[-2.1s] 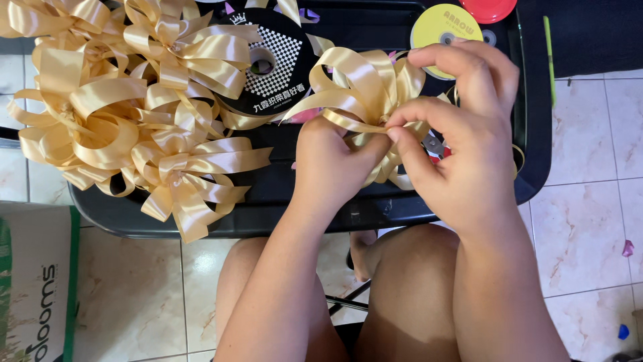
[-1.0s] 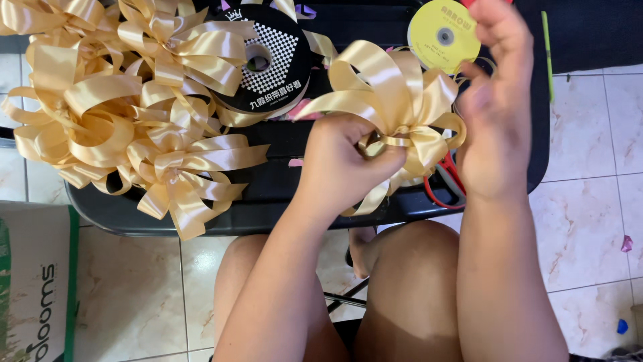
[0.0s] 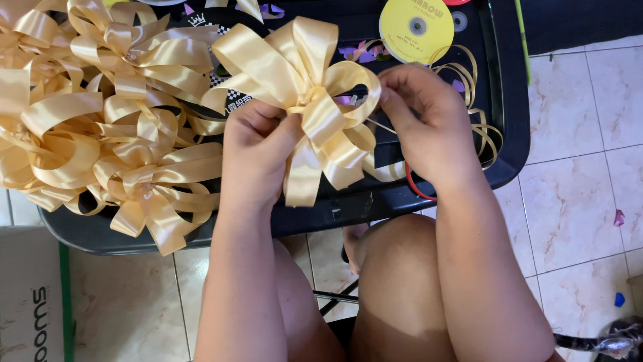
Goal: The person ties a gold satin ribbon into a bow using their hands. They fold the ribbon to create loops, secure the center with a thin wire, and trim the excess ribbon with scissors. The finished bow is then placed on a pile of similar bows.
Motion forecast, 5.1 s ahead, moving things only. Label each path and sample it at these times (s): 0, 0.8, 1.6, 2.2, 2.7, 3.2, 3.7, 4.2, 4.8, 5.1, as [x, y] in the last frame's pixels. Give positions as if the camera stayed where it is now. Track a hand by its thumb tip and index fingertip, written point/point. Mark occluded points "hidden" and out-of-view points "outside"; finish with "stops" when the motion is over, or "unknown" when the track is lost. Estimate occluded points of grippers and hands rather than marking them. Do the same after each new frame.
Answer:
gold satin ribbon bow: [306, 106] [283, 114] [315, 109] [324, 122] [330, 121] [352, 123] [310, 125] [318, 140] [336, 142] [346, 145]
left hand: [302, 116]/[311, 110] [276, 120]/[279, 112] [319, 121]/[324, 136] [326, 133]/[304, 159] [333, 135]/[339, 137] [358, 142]/[377, 138] [316, 137]/[312, 111] [325, 160]/[329, 151] [348, 163]/[344, 153] [357, 167]/[371, 159]
right hand: [380, 91]/[374, 91] [364, 120]/[355, 82] [354, 112]/[358, 118] [372, 127]/[356, 127] [373, 134]/[362, 127] [381, 118]/[397, 142] [434, 53]/[429, 107] [440, 63]/[432, 83] [391, 139]/[387, 136] [363, 150]/[385, 132]

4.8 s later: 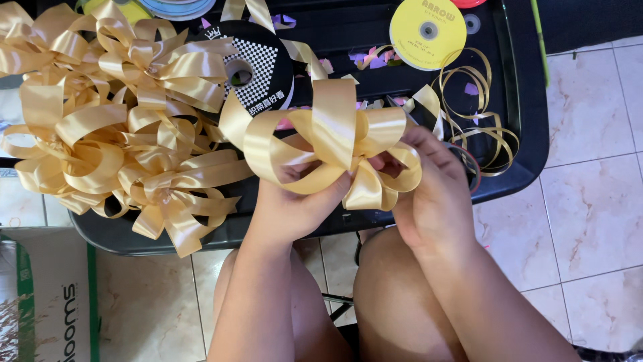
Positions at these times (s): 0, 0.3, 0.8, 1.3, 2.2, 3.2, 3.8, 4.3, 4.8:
gold satin ribbon bow: [342, 149] [350, 152] [348, 150] [349, 150] [343, 150] [329, 153] [325, 153] [333, 152] [337, 151]
left hand: [353, 170]/[349, 160] [361, 173]/[375, 165] [359, 169]/[369, 158] [357, 171]/[364, 158] [352, 170]/[357, 156] [338, 176]/[352, 160] [330, 173]/[333, 150] [340, 174]/[346, 168] [341, 176]/[349, 153]
right hand: [396, 145]/[393, 142] [367, 157]/[389, 139] [361, 162]/[396, 131] [365, 168]/[361, 146] [416, 114]/[406, 122] [452, 107]/[436, 158] [424, 111]/[430, 151] [442, 107]/[390, 119] [385, 141]/[405, 127]

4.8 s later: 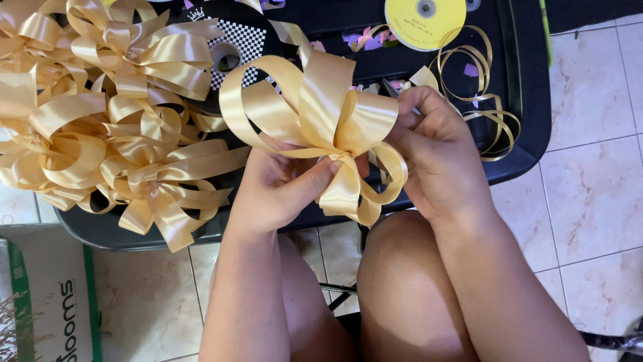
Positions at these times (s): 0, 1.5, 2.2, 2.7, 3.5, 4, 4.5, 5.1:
gold satin ribbon bow: [330, 139] [326, 136] [312, 135] [306, 134] [313, 141] [315, 139] [323, 143] [331, 149]
left hand: [334, 165]/[342, 141] [334, 161]/[342, 141] [322, 157]/[340, 154] [308, 157]/[329, 154] [319, 164]/[327, 144] [319, 163]/[323, 128] [326, 167]/[337, 141] [337, 174]/[347, 159]
right hand: [380, 127]/[401, 111] [377, 115]/[381, 97] [369, 128]/[394, 125] [357, 139]/[349, 126] [350, 143]/[348, 144] [393, 161]/[365, 140] [378, 111]/[385, 113] [423, 91]/[415, 114]

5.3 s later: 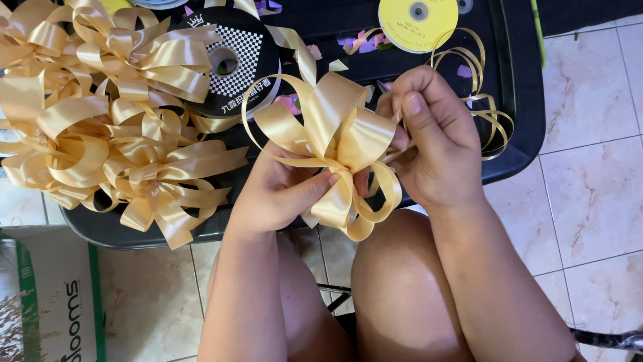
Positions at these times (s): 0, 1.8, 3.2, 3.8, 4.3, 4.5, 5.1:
gold satin ribbon bow: [334, 151] [350, 132] [365, 152] [362, 154] [348, 135] [346, 133] [358, 134]
left hand: [336, 175]/[343, 152] [371, 138]/[385, 125] [369, 163]/[368, 168] [368, 176]/[362, 184] [359, 153]/[361, 162] [349, 155]/[358, 160] [356, 159]/[365, 158]

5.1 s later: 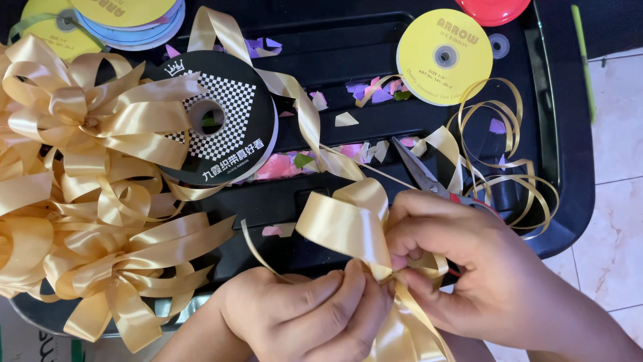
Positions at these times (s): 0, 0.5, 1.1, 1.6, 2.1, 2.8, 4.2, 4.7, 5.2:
gold satin ribbon bow: [374, 256] [368, 254] [358, 257] [360, 264] [367, 248] [383, 250] [355, 260] [339, 205] [320, 220]
left hand: [372, 298]/[382, 291] [345, 282]/[358, 275] [364, 304]/[365, 304] [368, 313]/[366, 302] [361, 232]/[362, 244] [375, 260]/[391, 246] [289, 211]/[279, 263] [286, 223]/[253, 222] [312, 199]/[324, 210]
right hand: [391, 267]/[399, 275] [397, 261]/[395, 274] [390, 281]/[396, 277] [393, 270]/[398, 292] [386, 180]/[386, 187] [330, 130]/[353, 150] [410, 240]/[487, 251] [451, 193]/[459, 216] [350, 279]/[392, 290]

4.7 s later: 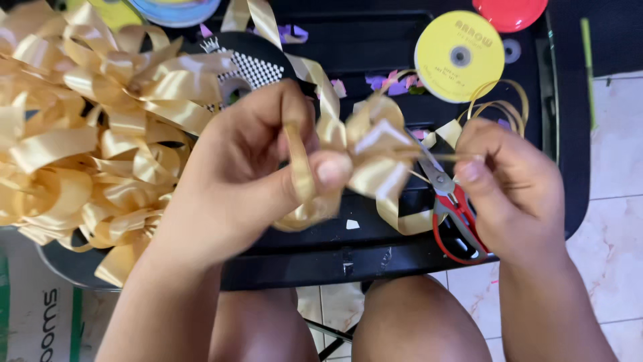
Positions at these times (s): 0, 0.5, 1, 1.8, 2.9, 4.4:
gold satin ribbon bow: [362, 161] [333, 189] [332, 177] [334, 180] [344, 175] [371, 160]
left hand: [319, 165]/[289, 163] [328, 168]/[337, 180] [326, 186]/[323, 182] [328, 169]/[328, 168] [336, 173]/[340, 178] [347, 151]/[338, 169]
right hand: [464, 160]/[467, 186] [361, 237]/[401, 247] [354, 177]/[329, 165] [356, 179]/[343, 174] [374, 172]/[358, 158] [389, 196]/[407, 174]

